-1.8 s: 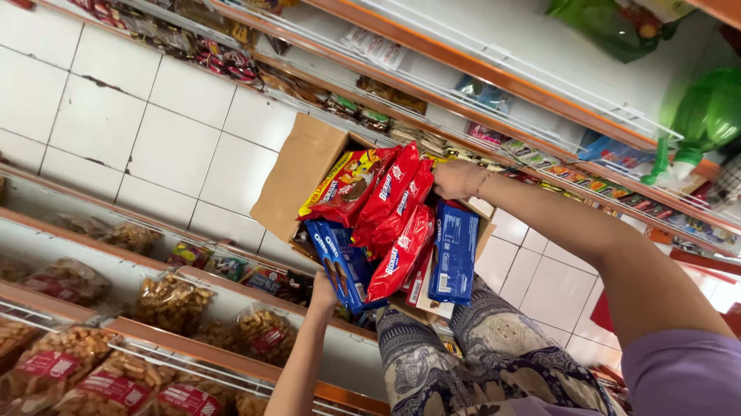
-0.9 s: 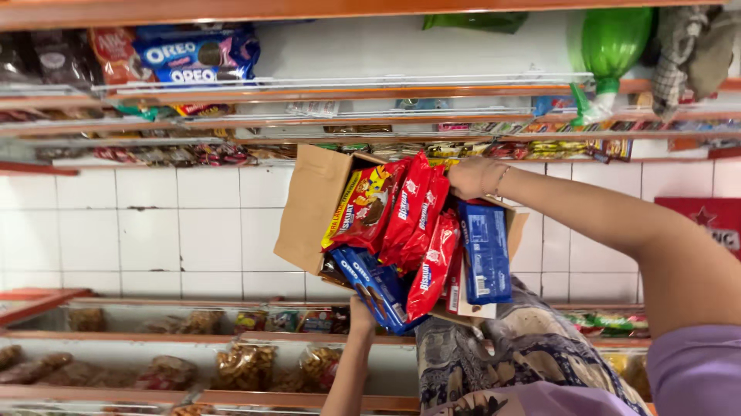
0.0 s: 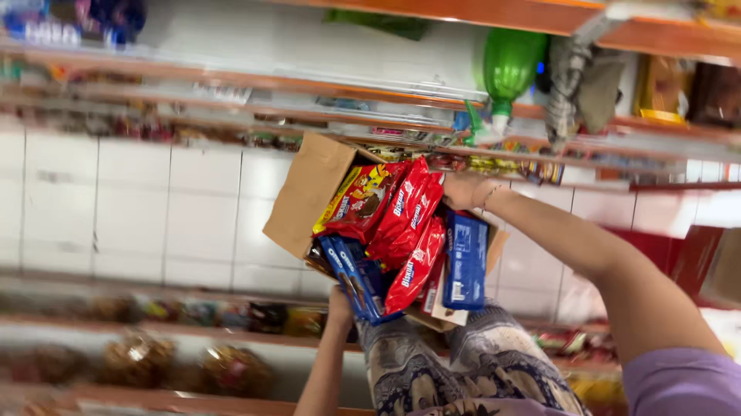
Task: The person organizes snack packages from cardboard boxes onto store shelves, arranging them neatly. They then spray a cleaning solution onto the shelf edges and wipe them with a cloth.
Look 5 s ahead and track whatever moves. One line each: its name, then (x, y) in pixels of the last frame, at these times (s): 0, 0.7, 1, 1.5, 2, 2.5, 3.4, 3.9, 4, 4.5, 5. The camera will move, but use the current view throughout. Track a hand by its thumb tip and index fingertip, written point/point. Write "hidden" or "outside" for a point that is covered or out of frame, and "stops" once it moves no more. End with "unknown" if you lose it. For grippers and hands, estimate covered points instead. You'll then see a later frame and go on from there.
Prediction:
cardboard box of red Biskuat and blue Oreo packs: (394, 235) (407, 231) (415, 222) (443, 214) (444, 211) (467, 221) (521, 215) (527, 219) (529, 217) (536, 212) (531, 214)
left hand: (346, 274)/(357, 288) (387, 289)/(387, 295) (403, 282)/(403, 291) (444, 272)/(438, 279) (448, 269)/(448, 278) (478, 277)/(479, 275) (535, 266)/(543, 261) (560, 250)/(563, 247) (564, 249)/(568, 244) (563, 239)/(569, 237) (546, 251)/(551, 244)
right hand: (444, 199)/(439, 193) (450, 193)/(443, 190) (458, 186)/(452, 181) (470, 171)/(464, 169) (467, 171)/(460, 166) (485, 176)/(476, 172) (527, 170)/(529, 161) (523, 170)/(522, 165) (525, 168)/(528, 161) (523, 171)/(525, 163) (513, 178)/(512, 172)

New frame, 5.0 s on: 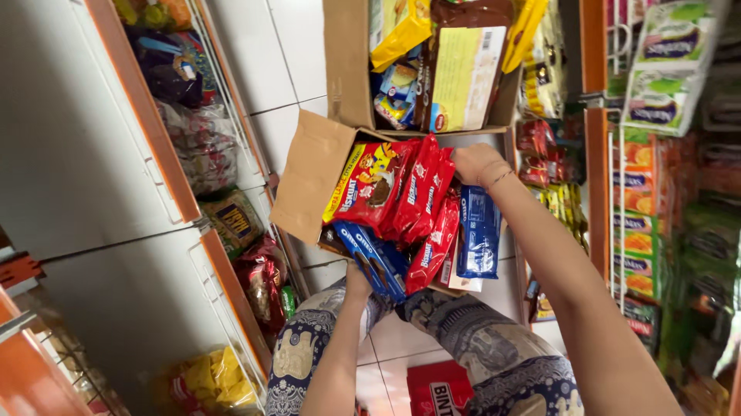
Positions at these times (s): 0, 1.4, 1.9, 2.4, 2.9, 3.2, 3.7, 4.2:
cardboard box of red Biskuat and blue Oreo packs: (402, 216) (326, 158) stops
left hand: (355, 251)/(367, 253) outside outside outside outside outside outside outside
right hand: (457, 171)/(463, 169) outside outside outside outside outside outside outside

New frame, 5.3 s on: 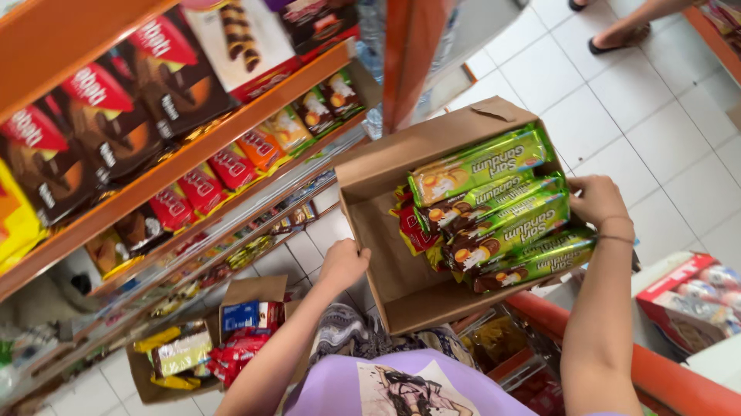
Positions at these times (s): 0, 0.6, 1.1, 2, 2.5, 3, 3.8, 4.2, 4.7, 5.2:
cardboard box of green Sari Gandum packs: (457, 220) (411, 249) (343, 282) (261, 331) (290, 305) (305, 293) (321, 292) (319, 288) (313, 267) (321, 266)
left hand: (367, 248)/(356, 258) (305, 291)/(294, 301) (241, 357)/(238, 371) (190, 398)/outside (221, 362)/(220, 367) (232, 330)/(229, 333) (243, 331)/(239, 337) (245, 304)/(236, 310) (238, 288)/(230, 294) (244, 299)/(234, 308)
right hand: (565, 194)/(562, 184) (517, 224)/(519, 210) (445, 228)/(446, 210) (336, 260)/(334, 252) (370, 257)/(367, 251) (392, 265)/(388, 255) (401, 280)/(398, 272) (400, 282)/(399, 275) (392, 269)/(392, 260) (395, 267)/(394, 259)

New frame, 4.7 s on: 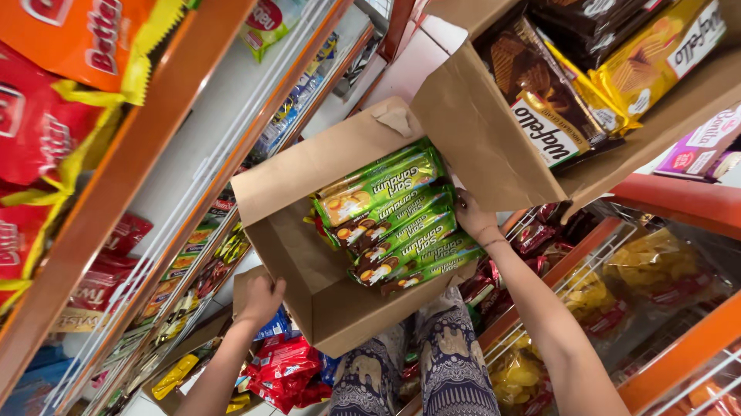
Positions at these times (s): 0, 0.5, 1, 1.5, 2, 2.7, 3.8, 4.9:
cardboard box of green Sari Gandum packs: (361, 229) (369, 225) (369, 235) (359, 235) (341, 213) (339, 218) (282, 287) (282, 287)
cardboard box of brown and yellow Wafello packs: (596, 75) (596, 75) (596, 75) (596, 75) (596, 75) (596, 75) (596, 75) (679, 93)
left hand: (284, 278)/(277, 284) (295, 287)/(288, 299) (298, 291)/(297, 293) (285, 281)/(283, 286) (286, 278)/(286, 281) (274, 271)/(273, 281) (529, 197)/(479, 217) (537, 43)/(524, 44)
right hand: (459, 202)/(455, 190) (461, 199)/(457, 188) (462, 202)/(459, 187) (444, 195)/(439, 186) (432, 171)/(429, 158) (422, 173)/(420, 169) (705, 239)/(722, 240) (704, 184)/(714, 178)

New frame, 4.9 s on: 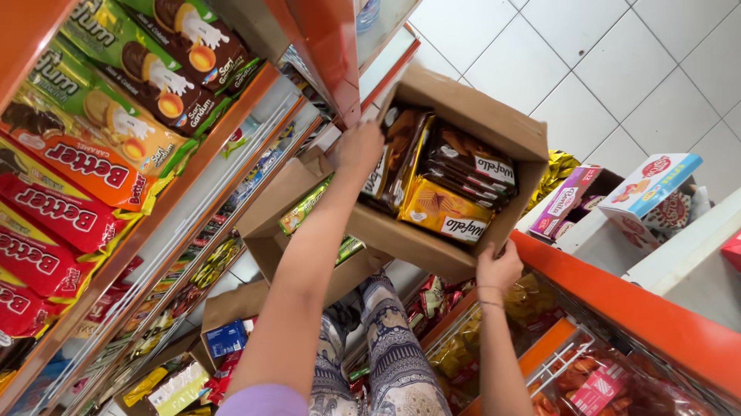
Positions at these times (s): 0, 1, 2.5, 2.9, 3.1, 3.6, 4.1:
cardboard box of red Biskuat and blue Oreo packs: (235, 341) (235, 341) (240, 322) (221, 327) (216, 323) (213, 317) (220, 355)
cardboard box of brown and yellow Wafello packs: (446, 179) (347, 200) stops
left hand: (377, 135)/(371, 134) (244, 350)/(222, 333) (301, 352)/(306, 346) (289, 349)/(296, 346) (283, 351)/(290, 345) (281, 348)/(285, 344) (288, 390)/(291, 385)
right hand: (491, 242)/(499, 237) (278, 260)/(266, 242) (168, 306)/(165, 294) (139, 325)/(140, 304) (129, 317)/(134, 295) (134, 298)/(140, 284) (144, 328)/(149, 314)

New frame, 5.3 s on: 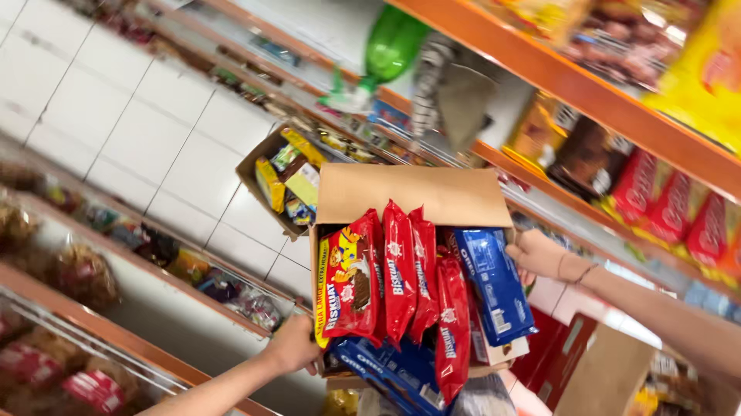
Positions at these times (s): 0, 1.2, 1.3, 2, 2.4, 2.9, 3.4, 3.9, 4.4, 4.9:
cardboard box of red Biskuat and blue Oreo packs: (415, 295) outside outside outside outside outside outside outside outside outside
left hand: (318, 347)/(328, 345) (553, 371)/(542, 368) (581, 386)/(571, 385) outside (631, 410)/outside outside outside outside outside outside
right hand: (509, 247)/(513, 261) outside outside outside outside outside outside outside outside outside

